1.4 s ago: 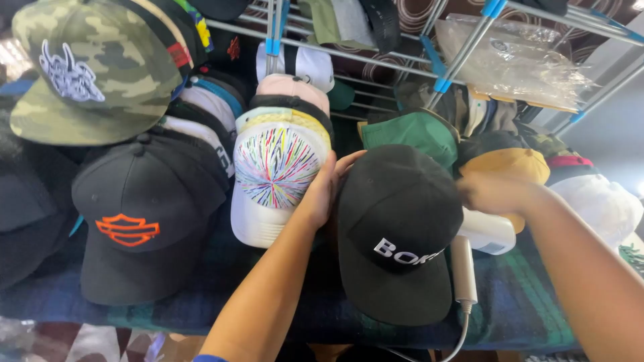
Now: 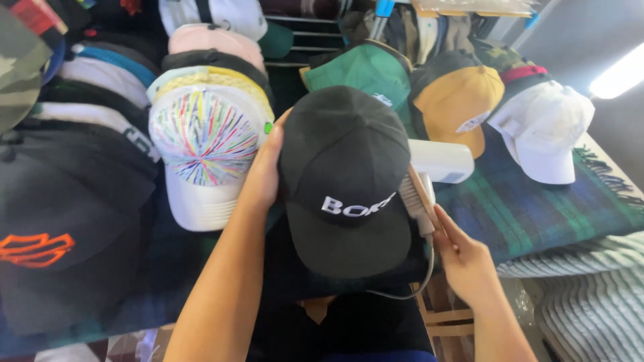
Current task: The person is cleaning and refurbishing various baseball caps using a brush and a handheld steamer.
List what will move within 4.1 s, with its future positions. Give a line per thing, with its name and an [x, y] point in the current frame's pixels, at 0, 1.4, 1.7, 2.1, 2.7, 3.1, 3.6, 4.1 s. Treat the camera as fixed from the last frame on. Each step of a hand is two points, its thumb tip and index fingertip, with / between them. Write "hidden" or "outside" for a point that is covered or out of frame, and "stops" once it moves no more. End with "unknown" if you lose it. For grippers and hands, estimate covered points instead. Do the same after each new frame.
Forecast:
black BOKS baseball cap: [346, 179] [342, 185] [339, 189] [336, 178] [332, 177] [313, 189] stops
white handheld steamer: [437, 166] [500, 152] [467, 113] [434, 117] [424, 132] [423, 126] [414, 124] [412, 122]
wooden bristle brush: [422, 204] [502, 199] stops
left hand: [279, 126]/[300, 106] [275, 127]/[291, 106] [274, 123]/[291, 108] [271, 117]/[278, 112] [273, 111]/[285, 109] [228, 148]/[242, 144] [226, 150]/[241, 148] [233, 150]/[248, 148]
right hand: [440, 233]/[438, 207] [471, 192]/[461, 168] [476, 138]/[448, 136] [451, 138]/[425, 140] [437, 142]/[423, 153] [435, 138]/[415, 143] [427, 137]/[410, 141] [423, 132]/[413, 140]

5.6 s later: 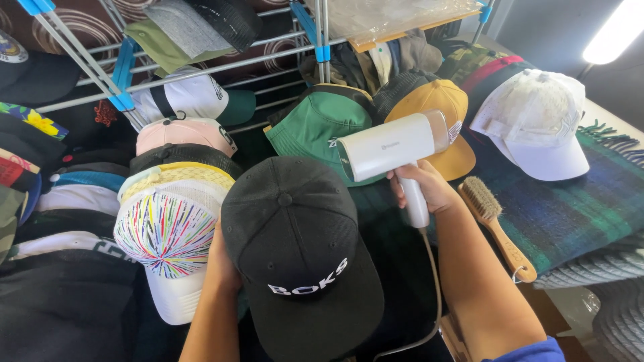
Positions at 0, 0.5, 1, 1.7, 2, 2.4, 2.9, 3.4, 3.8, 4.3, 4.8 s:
black BOKS baseball cap: [297, 253] [297, 253] [301, 252] [298, 251] [298, 252] [300, 251] [302, 250] [304, 249] [306, 246] [305, 249] [313, 249]
white handheld steamer: [396, 153] [398, 158] [407, 144] [397, 146] [400, 147] [402, 147] [403, 152] [409, 153] [405, 150] [427, 147] [451, 190]
left hand: [206, 233]/[226, 225] [209, 234]/[230, 226] [209, 236]/[230, 228] [214, 233]/[236, 226] [215, 232]/[237, 226] [218, 235]/[240, 229] [219, 236]/[241, 230] [216, 238]/[240, 232] [219, 239]/[242, 234] [232, 193]/[258, 192] [219, 202]/[248, 199]
right hand: [398, 169]/[387, 174] [398, 175]/[385, 175] [407, 162]/[394, 164] [395, 163]/[383, 164] [399, 169]/[385, 165] [405, 169]/[387, 163] [404, 174]/[387, 166] [409, 177]/[393, 174] [405, 174]/[391, 173] [426, 169]/[402, 158] [445, 216]/[429, 210]

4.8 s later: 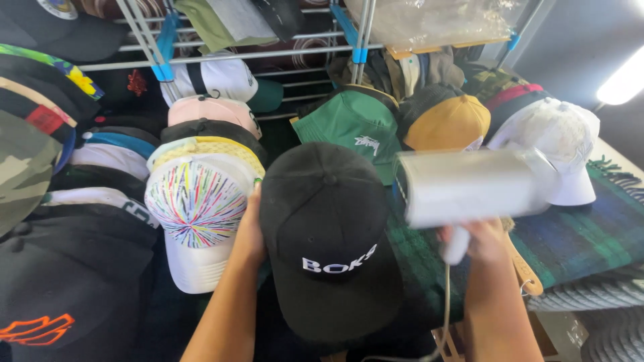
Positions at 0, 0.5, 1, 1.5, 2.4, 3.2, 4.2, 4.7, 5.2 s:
black BOKS baseball cap: [328, 235] [332, 243] [332, 243] [332, 243] [332, 243] [351, 230] [299, 201] [308, 227] [310, 226]
white handheld steamer: [470, 193] [488, 228] [224, 187] [220, 94] [173, 244] [333, 270] [422, 289] [372, 347] outside
left hand: [251, 175]/[276, 178] [280, 231]/[278, 203] [264, 235]/[270, 231] [234, 115]/[226, 121] [198, 301]/[190, 304] [326, 342]/[309, 252] [393, 338]/[411, 234] unknown
right hand: [461, 216]/[445, 210] [445, 248]/[441, 260] [358, 149]/[340, 141] [364, 93]/[342, 66] [338, 108]/[284, 100] [368, 179]/[346, 176] [361, 182]/[353, 195] [361, 182]/[342, 188] [364, 185]/[342, 186]

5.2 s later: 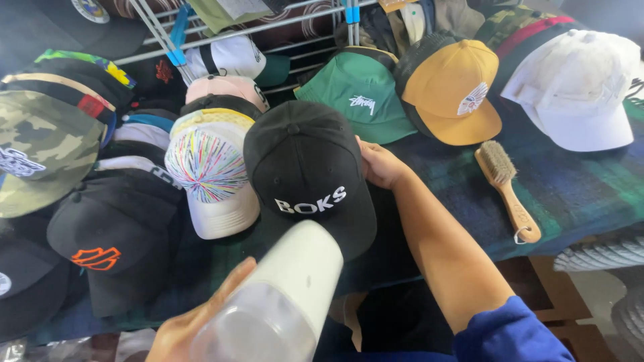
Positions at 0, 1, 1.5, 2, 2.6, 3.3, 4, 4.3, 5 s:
black BOKS baseball cap: [307, 179] [304, 186] [302, 189] [306, 187] [291, 188] [299, 183] [283, 189] [278, 192] [269, 189]
white handheld steamer: [277, 300] [305, 26] [206, 61] [151, 115] [448, 155] [389, 179] stops
wooden bristle brush: [506, 189] [506, 189] [506, 189] [506, 189] [506, 189] [506, 189] [398, 101] [267, 111] [184, 202]
left hand: [258, 332]/[247, 253] [300, 62]/[283, 51] [210, 74]/[201, 93] [161, 138]/[162, 166] [331, 196]/[317, 142] [237, 152]/[248, 131] [240, 151]/[258, 133] [239, 150]/[255, 133] [204, 149]/[246, 122]
right hand: [356, 138]/[337, 142] [354, 139]/[337, 147] [350, 140]/[331, 144] [353, 138]/[335, 141] [397, 183]/[397, 167] [429, 182]/[432, 134] [435, 128]/[438, 83] [313, 110]/[310, 95] [220, 181]/[227, 177]

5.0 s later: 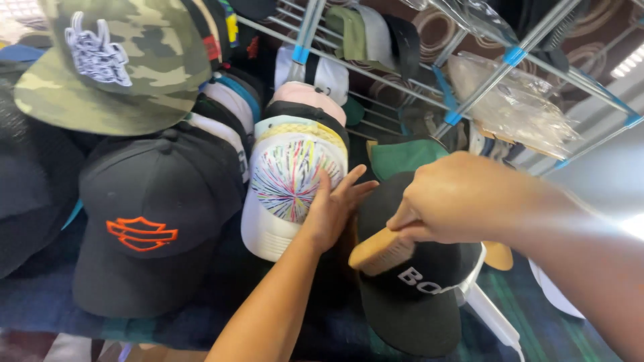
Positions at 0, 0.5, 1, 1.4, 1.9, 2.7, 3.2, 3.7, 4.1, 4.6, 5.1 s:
black BOKS baseball cap: [413, 269] [413, 269] [413, 269] [413, 269] [425, 253] [431, 255] [429, 254] [431, 256] [439, 259] [435, 256] [416, 255]
white handheld steamer: [475, 284] [475, 284] [475, 284] [475, 284] [475, 284] [475, 284] [476, 262] [495, 296] [562, 292] stops
wooden bristle brush: [387, 248] [466, 265] [522, 277] [408, 278] [539, 285] [526, 266] [549, 289] stops
left hand: [319, 165]/[363, 160] [321, 167]/[364, 162] [336, 170]/[377, 169] [339, 175]/[377, 176] [366, 188]/[387, 176] [375, 198]/[389, 177] [373, 200]/[382, 179] [380, 201]/[380, 180] [387, 208]/[384, 181] [385, 205]/[386, 182] [376, 234]/[373, 182]
right hand: [397, 233]/[389, 226] [432, 172]/[457, 180] [567, 290]/[555, 291] [461, 286]/[412, 276] [585, 312]/[561, 294] [528, 285]/[519, 280] [471, 264]/[478, 237] [520, 298]/[506, 296] [538, 234]/[516, 220] [477, 195]/[447, 176] [460, 241]/[428, 193]

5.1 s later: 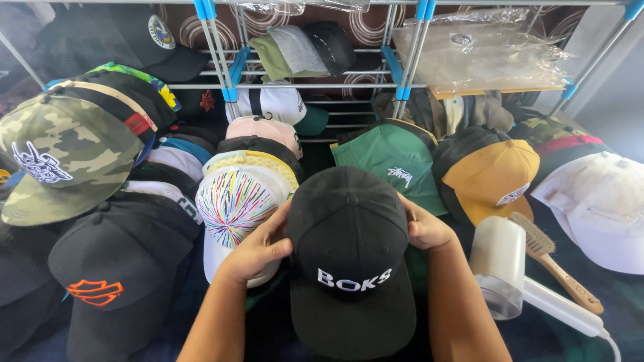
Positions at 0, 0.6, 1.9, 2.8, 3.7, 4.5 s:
left hand: [298, 247]/[298, 195] [295, 274]/[304, 202] [296, 290]/[312, 202] [297, 278]/[312, 201] stops
right hand: [407, 231]/[376, 186] [401, 253]/[372, 220] [410, 267]/[385, 251] [412, 262]/[380, 245] stops

